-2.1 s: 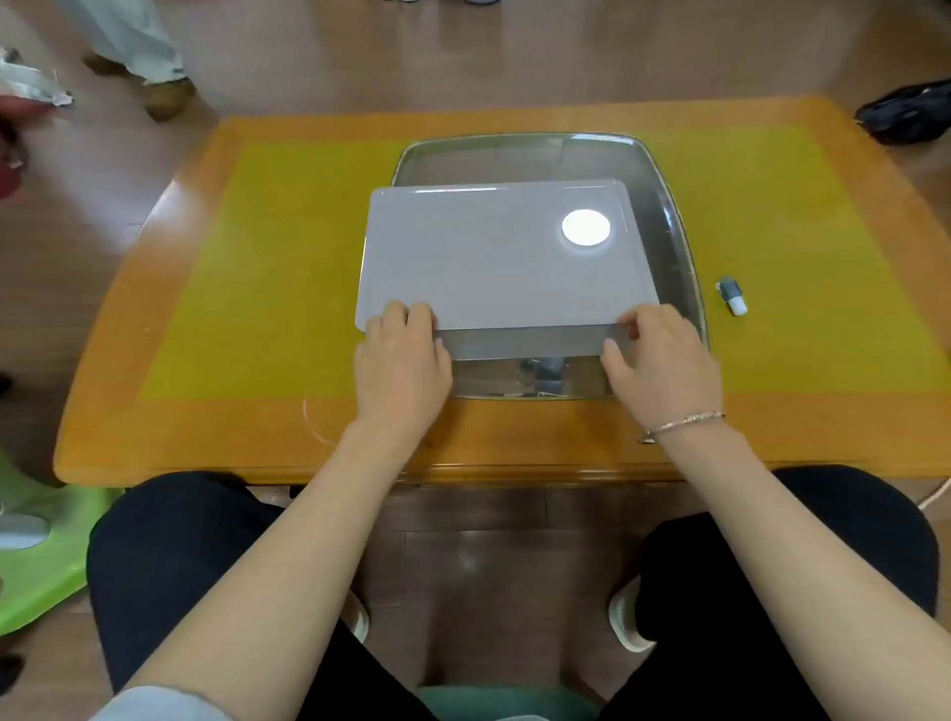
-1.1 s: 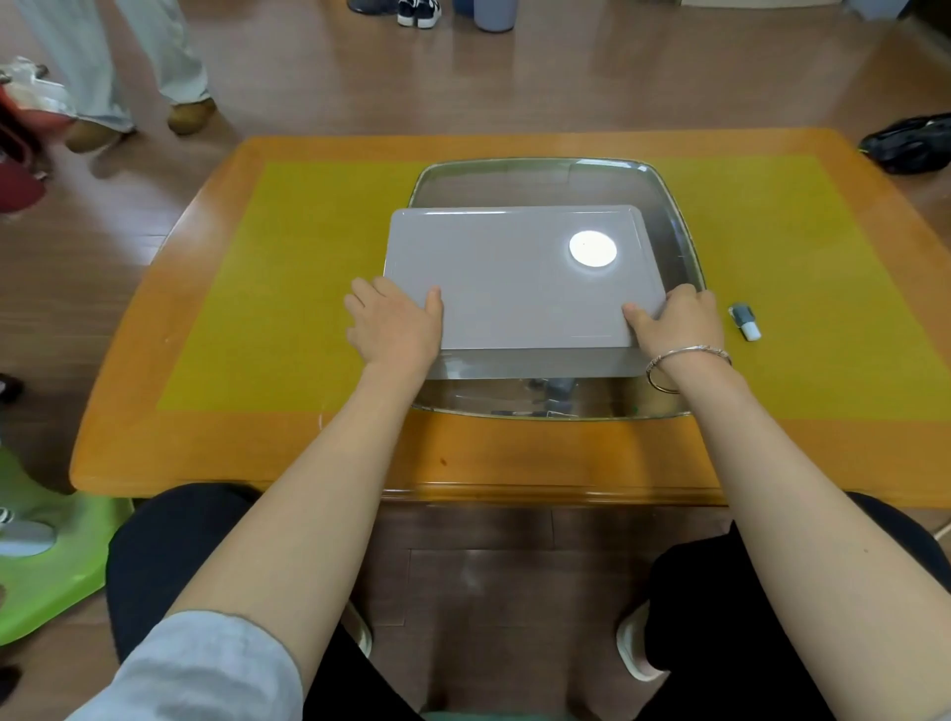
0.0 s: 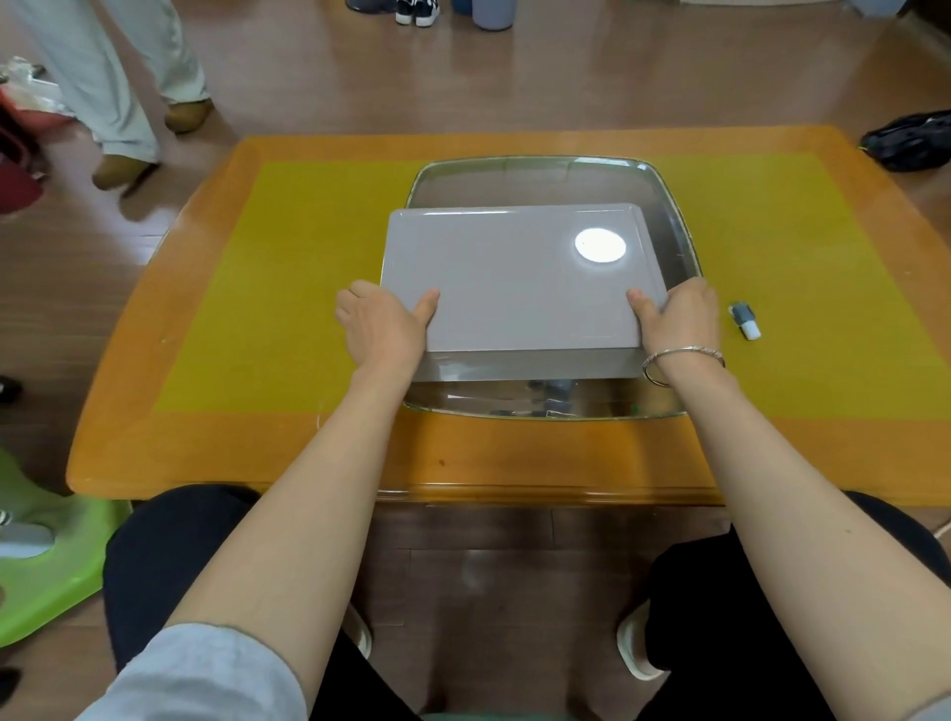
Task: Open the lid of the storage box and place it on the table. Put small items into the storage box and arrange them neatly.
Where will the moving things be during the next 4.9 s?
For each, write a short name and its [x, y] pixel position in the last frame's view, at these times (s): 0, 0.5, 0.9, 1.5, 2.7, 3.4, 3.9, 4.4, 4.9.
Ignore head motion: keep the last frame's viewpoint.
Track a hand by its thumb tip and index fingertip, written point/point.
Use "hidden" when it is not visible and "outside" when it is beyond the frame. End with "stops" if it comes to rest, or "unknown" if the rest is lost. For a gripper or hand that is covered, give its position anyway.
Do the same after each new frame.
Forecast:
gray rectangular lid: [520, 277] [518, 272] [538, 261] [648, 122] [486, 210] [270, 246] [236, 284] [292, 328] [278, 325]
gray plastic storage box: [523, 363] [523, 363] [523, 363] [523, 363] [523, 363] [523, 363] [523, 363] [523, 363] [444, 310]
left hand: [431, 288]/[368, 295] [431, 282]/[366, 288] [429, 271]/[371, 269] [494, 157]/[482, 71] [392, 239]/[360, 182] [200, 322]/[159, 260] [168, 355]/[134, 308] [222, 355]/[206, 342] [368, 360]/[341, 322]
right hand: [634, 290]/[676, 295] [637, 285]/[661, 303] [645, 267]/[660, 309] [750, 148]/[755, 149] [587, 258]/[578, 287] [475, 312]/[506, 289] [484, 315]/[508, 298] [486, 315]/[497, 330] [488, 316]/[498, 335]

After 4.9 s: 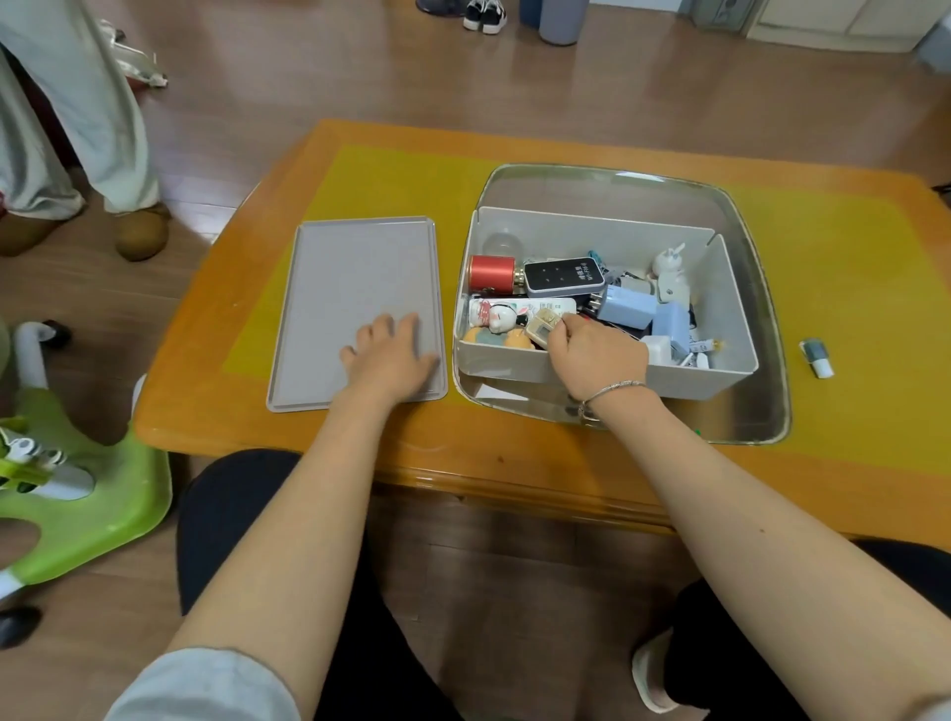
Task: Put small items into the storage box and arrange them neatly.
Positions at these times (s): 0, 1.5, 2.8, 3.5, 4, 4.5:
gray plastic storage box: [600, 302] [604, 301] [574, 362] [567, 362] [566, 363] [579, 373]
small gray-blue bottle with white cap: [817, 357] [817, 357] [817, 357] [799, 375] [746, 300] [711, 329]
left hand: [434, 349]/[411, 309] [478, 303]/[469, 264] [450, 335]/[426, 282] [465, 312]/[427, 273] [435, 347]/[423, 278] [425, 349]/[421, 284]
right hand: [566, 320]/[569, 340] [716, 346]/[730, 303] [779, 381]/[795, 347] [795, 381]/[812, 354] [727, 307]/[741, 296] [699, 335]/[705, 319]

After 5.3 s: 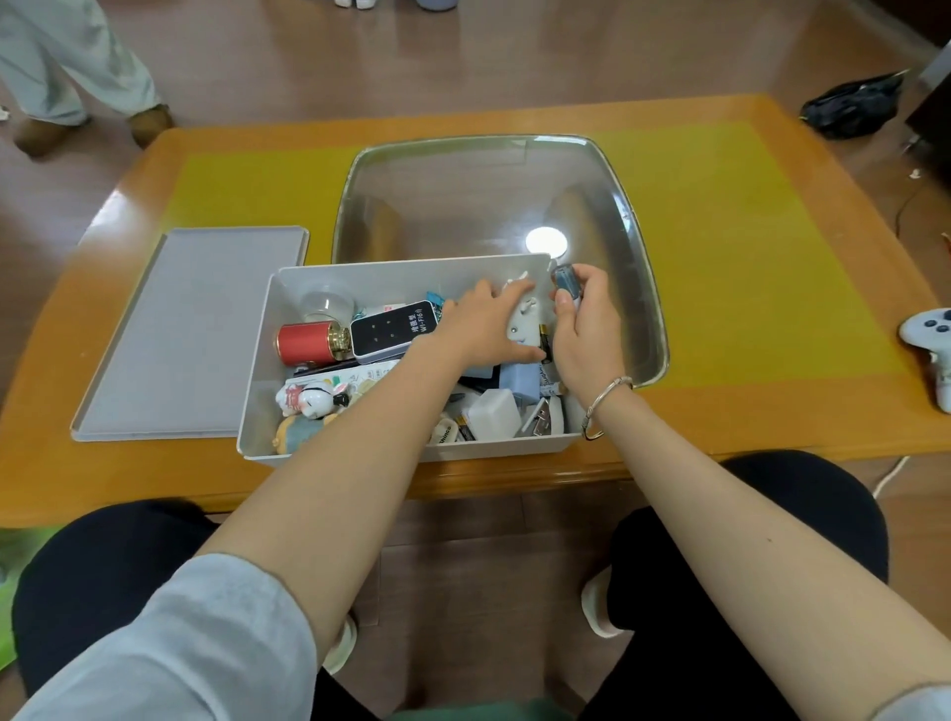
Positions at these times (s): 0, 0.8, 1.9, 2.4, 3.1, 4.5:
small gray-blue bottle with white cap: [568, 282] [563, 284] [572, 284] [574, 283] [572, 282] [552, 296]
white rabbit figurine: [519, 287] [511, 279] [422, 272] [368, 302] stops
black rectangular device with silver rim: [394, 330] [394, 330] [371, 325] [397, 323] [399, 331] [399, 331]
left hand: [542, 353]/[528, 281] [523, 347]/[529, 280] [485, 330]/[452, 269] [497, 348]/[454, 302] [552, 395]/[531, 351] [531, 372]/[526, 362]
right hand: [563, 290]/[564, 273] [559, 292]/[560, 274] [568, 291]/[567, 273] [570, 289]/[570, 274] [569, 290]/[567, 270] [541, 304]/[547, 284]

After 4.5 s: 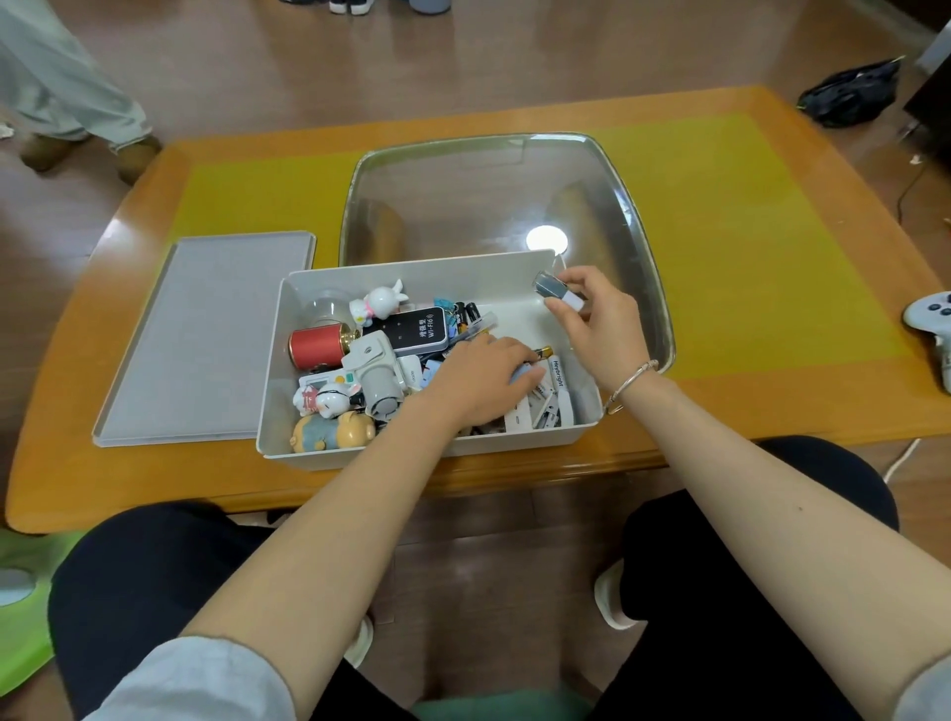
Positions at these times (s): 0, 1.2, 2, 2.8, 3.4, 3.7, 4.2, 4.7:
small gray-blue bottle with white cap: [559, 291] [520, 319] [540, 310] [528, 318] stops
white rabbit figurine: [379, 303] [379, 303] [379, 303] [379, 303] [379, 303] [379, 303] [379, 303] [366, 321]
light blue charger: [523, 372] [501, 377] stops
left hand: [540, 366]/[534, 357] [508, 323]/[499, 335] [549, 346]/[542, 321] [519, 344]/[532, 318] [310, 323]/[299, 293] [287, 382]/[264, 312] [267, 389]/[244, 318] [273, 384]/[247, 310]
right hand: [547, 300]/[553, 280] [564, 294]/[547, 281] [564, 293]/[555, 274] [562, 291]/[546, 272] [501, 305]/[495, 276] [477, 328]/[455, 317] [426, 323]/[422, 309] [373, 332]/[356, 308]

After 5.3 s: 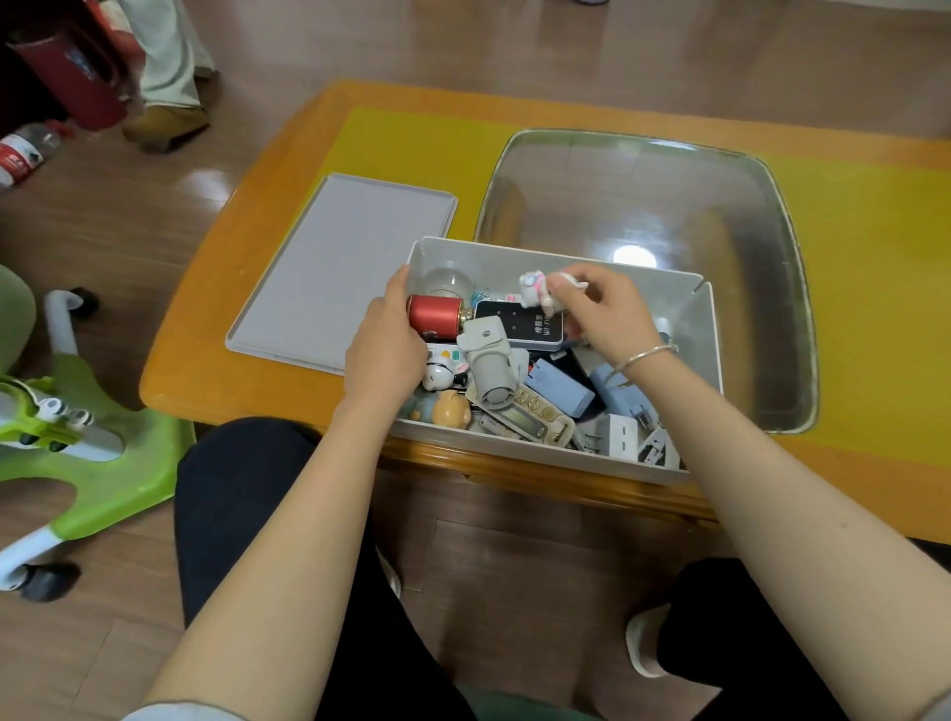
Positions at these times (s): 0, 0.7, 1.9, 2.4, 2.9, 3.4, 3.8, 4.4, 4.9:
white rabbit figurine: [548, 288] [590, 319] [694, 302] [663, 295] [657, 298] [661, 294] [611, 310] stops
white figurine with black sunglasses: [437, 373] [438, 370] [598, 288] [606, 298] [590, 294] [586, 288] [561, 289] [540, 285] [526, 291]
pair of black and gold batteries: hidden hidden hidden hidden [647, 347] [647, 347] [647, 347] [641, 339] [623, 340]
left hand: [406, 328]/[402, 261] [445, 362]/[454, 346] [614, 293]/[607, 271] [621, 307]/[606, 289] [605, 291]/[584, 285] [599, 295]/[587, 273] [577, 295]/[561, 284] [555, 289]/[538, 271] [539, 296]/[521, 279]
right hand: [551, 277]/[546, 291] [585, 323]/[589, 302] [693, 299]/[718, 287] [659, 293]/[676, 280] [653, 289]/[670, 284] [654, 286]/[670, 275] [605, 292]/[621, 289] [629, 354]/[650, 341] [622, 358]/[632, 344]

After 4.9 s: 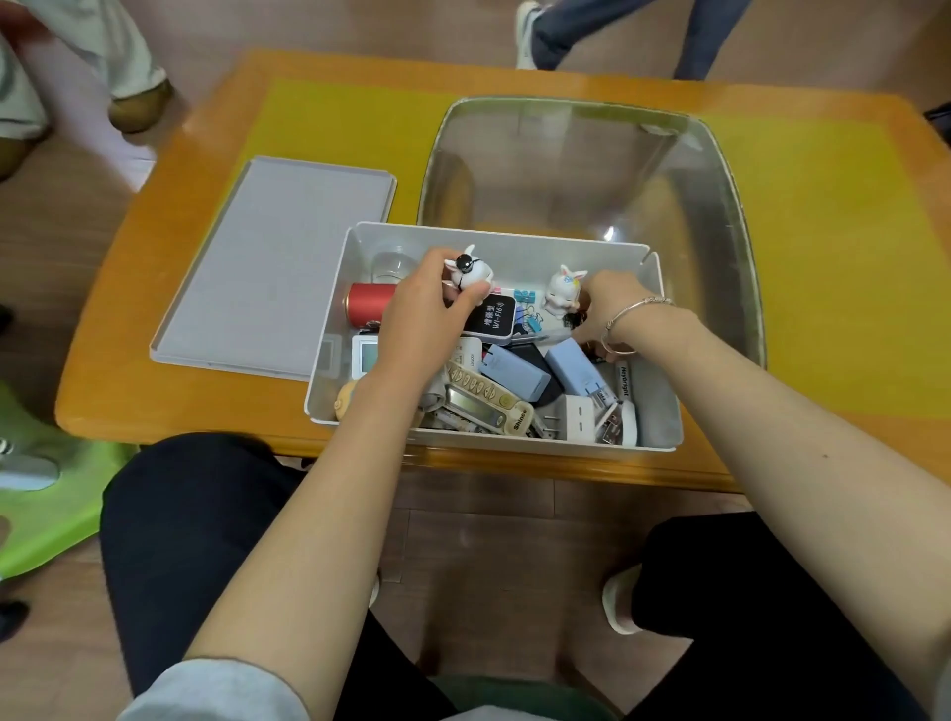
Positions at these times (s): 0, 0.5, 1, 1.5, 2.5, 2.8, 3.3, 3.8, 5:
white rabbit figurine: [563, 291] [563, 291] [563, 291] [564, 291] [595, 292] stops
white figurine with black sunglasses: [473, 274] [471, 274] [471, 274] [472, 276] [478, 283] [476, 284] [489, 277] [566, 273] [576, 284]
pair of black and gold batteries: [575, 318] [574, 320] [547, 345] hidden hidden hidden hidden hidden hidden
left hand: [485, 279]/[465, 262] [481, 279]/[464, 264] [483, 279]/[464, 267] [485, 283]/[465, 272] [491, 291]/[475, 270] [489, 292]/[473, 266] [499, 288]/[487, 257] [570, 289]/[569, 261] [569, 284]/[572, 262]
right hand: [576, 335]/[586, 320] [575, 330]/[590, 320] [538, 366]/[550, 353] [579, 280]/[593, 266] [600, 283]/[598, 273] [613, 281]/[604, 263] [614, 278]/[609, 261] [624, 265]/[623, 258] [619, 268]/[613, 262]

